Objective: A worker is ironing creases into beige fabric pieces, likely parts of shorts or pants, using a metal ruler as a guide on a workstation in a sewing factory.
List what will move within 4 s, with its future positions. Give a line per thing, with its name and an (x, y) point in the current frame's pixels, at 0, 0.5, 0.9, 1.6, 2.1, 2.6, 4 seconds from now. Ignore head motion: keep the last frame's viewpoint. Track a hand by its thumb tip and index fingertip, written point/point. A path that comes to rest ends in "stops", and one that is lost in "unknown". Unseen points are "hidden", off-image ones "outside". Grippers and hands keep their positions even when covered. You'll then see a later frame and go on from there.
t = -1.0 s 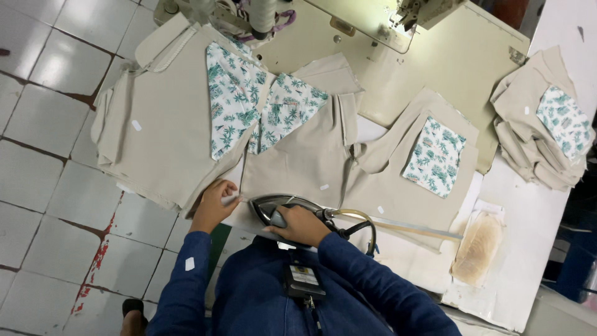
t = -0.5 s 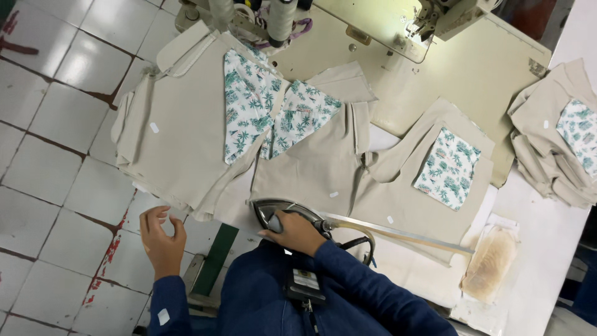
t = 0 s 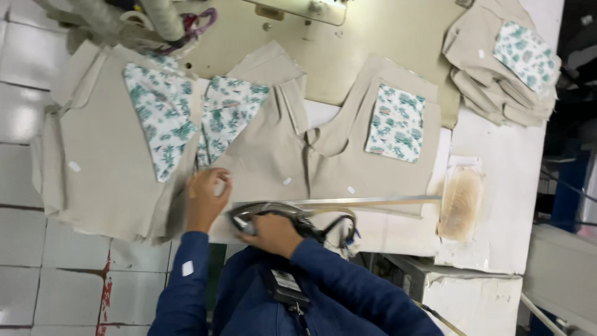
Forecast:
steam iron: (269, 222) (456, 240) (463, 221) (468, 220) (473, 220) (473, 220) (416, 146)
long metal ruler: (338, 201) (331, 203) (312, 224) (249, 227) (206, 229) stops
beige shorts piece with floral pockets: (310, 149) (310, 149) (310, 149) (318, 120) (331, 90) (312, 170) (315, 165)
left hand: (231, 191)/(231, 180) (315, 207)/(311, 207) (287, 210)/(286, 209) (268, 60)/(236, 27) (295, 54)/(284, 41) (324, 223)/(324, 201) (294, 178)/(247, 167)
right hand: (241, 239)/(261, 233) (474, 218)/(466, 234) (481, 197)/(500, 196) (400, 92)/(413, 69) (397, 116)/(393, 113) (351, 244)/(364, 238) (409, 132)/(414, 149)

